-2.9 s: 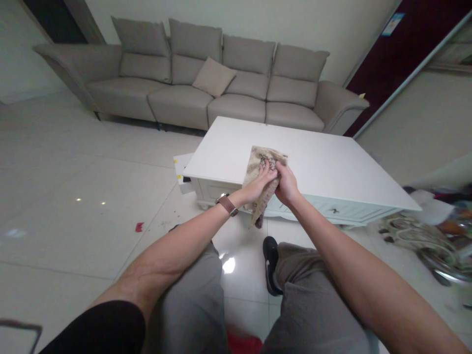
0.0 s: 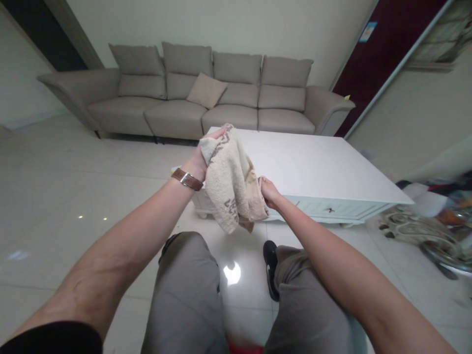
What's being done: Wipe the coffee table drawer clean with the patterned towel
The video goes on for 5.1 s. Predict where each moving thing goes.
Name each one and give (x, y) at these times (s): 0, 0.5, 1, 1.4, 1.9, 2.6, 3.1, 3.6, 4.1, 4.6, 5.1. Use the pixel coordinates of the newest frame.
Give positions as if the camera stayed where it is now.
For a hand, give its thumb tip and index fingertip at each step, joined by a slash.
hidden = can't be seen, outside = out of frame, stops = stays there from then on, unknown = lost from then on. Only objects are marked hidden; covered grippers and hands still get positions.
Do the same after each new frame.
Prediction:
patterned beige and brown towel: (233, 182) (215, 188) (245, 185) (243, 219) (238, 223) (236, 242) (248, 242) (224, 227) (224, 207) (213, 200) (200, 207)
right hand: (256, 175)/(255, 184) (302, 164)/(296, 172) (350, 147)/(348, 155) (287, 155)/(292, 161) (245, 186)/(237, 183) (244, 207)/(230, 193) (244, 193)/(249, 190) (254, 203)/(261, 203) (243, 219)/(244, 214) (257, 215)/(259, 215) (229, 221)/(228, 220)

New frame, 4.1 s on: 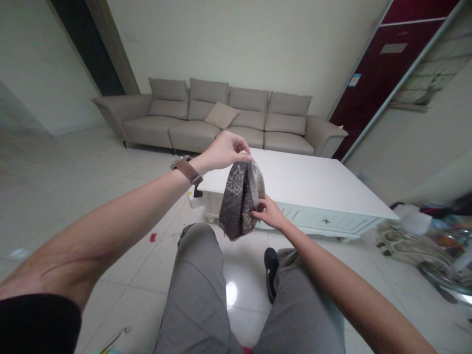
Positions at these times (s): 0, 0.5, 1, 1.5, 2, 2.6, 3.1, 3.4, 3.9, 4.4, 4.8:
patterned beige and brown towel: (240, 199) (233, 193) (224, 197) (229, 195) (248, 203) (258, 206) (252, 214) (251, 215) (263, 202) stops
left hand: (255, 160)/(249, 157) (238, 152)/(232, 149) (234, 164)/(230, 158) (222, 158)/(218, 153) (224, 173)/(220, 167) (224, 180)/(219, 181) (225, 181)/(220, 182) (225, 181)/(217, 183) (226, 179)/(223, 183) (232, 176)/(230, 180) (232, 176)/(228, 181)
right hand: (251, 212)/(252, 209) (262, 210)/(264, 211) (240, 215)/(239, 214) (262, 203)/(262, 207) (281, 201)/(288, 203) (293, 189)/(299, 195) (290, 215)/(299, 215) (293, 211)/(302, 217) (303, 191)/(306, 197) (309, 182)/(312, 188) (310, 185)/(315, 191)

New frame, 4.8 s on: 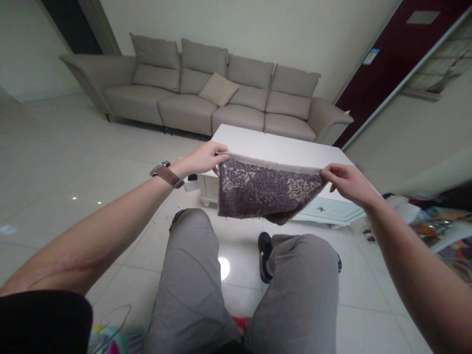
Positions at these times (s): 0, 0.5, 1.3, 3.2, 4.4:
patterned beige and brown towel: (267, 188) (266, 138) (253, 170) (252, 174) (254, 164)
left hand: (231, 158)/(227, 164) (241, 98)/(240, 102) (228, 180)/(228, 183) (234, 166)/(233, 169) (233, 149)/(231, 150)
right hand: (317, 172)/(321, 180) (312, 107)/(315, 114) (278, 192)/(279, 194) unknown

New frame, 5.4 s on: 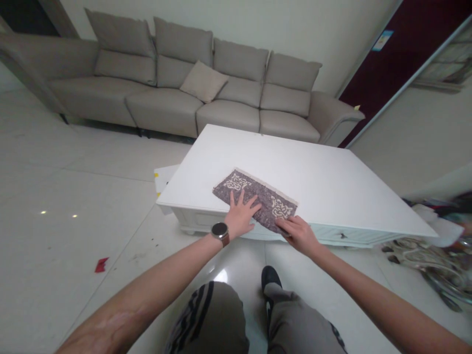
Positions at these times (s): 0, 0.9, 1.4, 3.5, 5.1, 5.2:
patterned beige and brown towel: (256, 199) (238, 183) (237, 187) stops
white-fronted wooden drawer: (247, 231) (247, 231) (247, 231) (241, 237) (241, 265) (240, 266)
left hand: (256, 226)/(265, 206) (225, 175)/(219, 169) (236, 205)/(235, 187) (236, 261)/(241, 246) (244, 295)/(245, 299) (243, 297)/(244, 301)
right hand: (282, 229)/(273, 221) (254, 173)/(259, 168) (245, 200)/(249, 183) (242, 292)/(234, 267) (234, 211)/(237, 185) (235, 210)/(236, 193)

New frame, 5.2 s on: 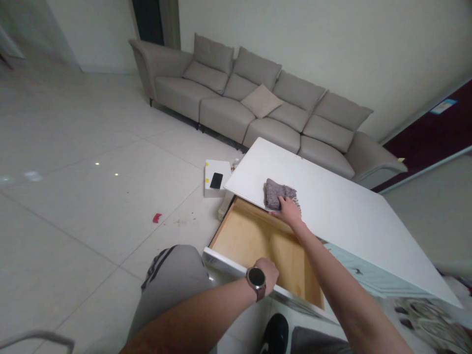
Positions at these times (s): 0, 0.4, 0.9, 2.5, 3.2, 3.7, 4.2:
patterned beige and brown towel: (280, 195) (282, 230) (285, 263) (270, 225) (254, 219) (257, 220) (308, 245)
left hand: (271, 275)/(270, 279) (283, 240)/(283, 208) (282, 259)/(281, 250) (279, 227)/(276, 221) (259, 218)/(259, 213) (264, 223)/(255, 210) (308, 254)/(313, 238)
right hand: (274, 212)/(278, 198) (285, 243)/(281, 233) (293, 258)/(290, 243) (258, 288)/(250, 282) (280, 292)/(270, 284) (285, 292)/(276, 289) unknown

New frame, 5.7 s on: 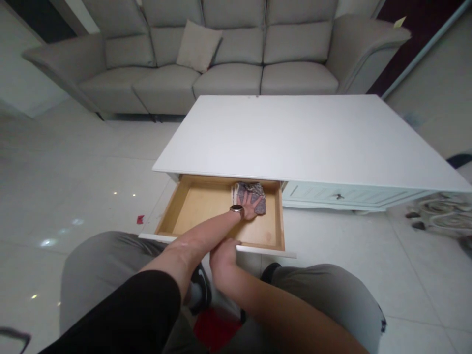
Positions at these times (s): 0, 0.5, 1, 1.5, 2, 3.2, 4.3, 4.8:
patterned beige and brown towel: (249, 199) (261, 202) (259, 220) (211, 217) (197, 214) (201, 196) (200, 196) hidden
left hand: (261, 215)/(260, 197) (271, 208)/(272, 200) (262, 234)/(268, 208) (207, 229)/(218, 204) (202, 223)/(203, 206) (200, 203)/(205, 188) (200, 198)/(207, 189) unknown
right hand: (218, 251)/(217, 243) (218, 262)/(216, 247) (215, 248)/(214, 240) (218, 247)/(215, 240) stops

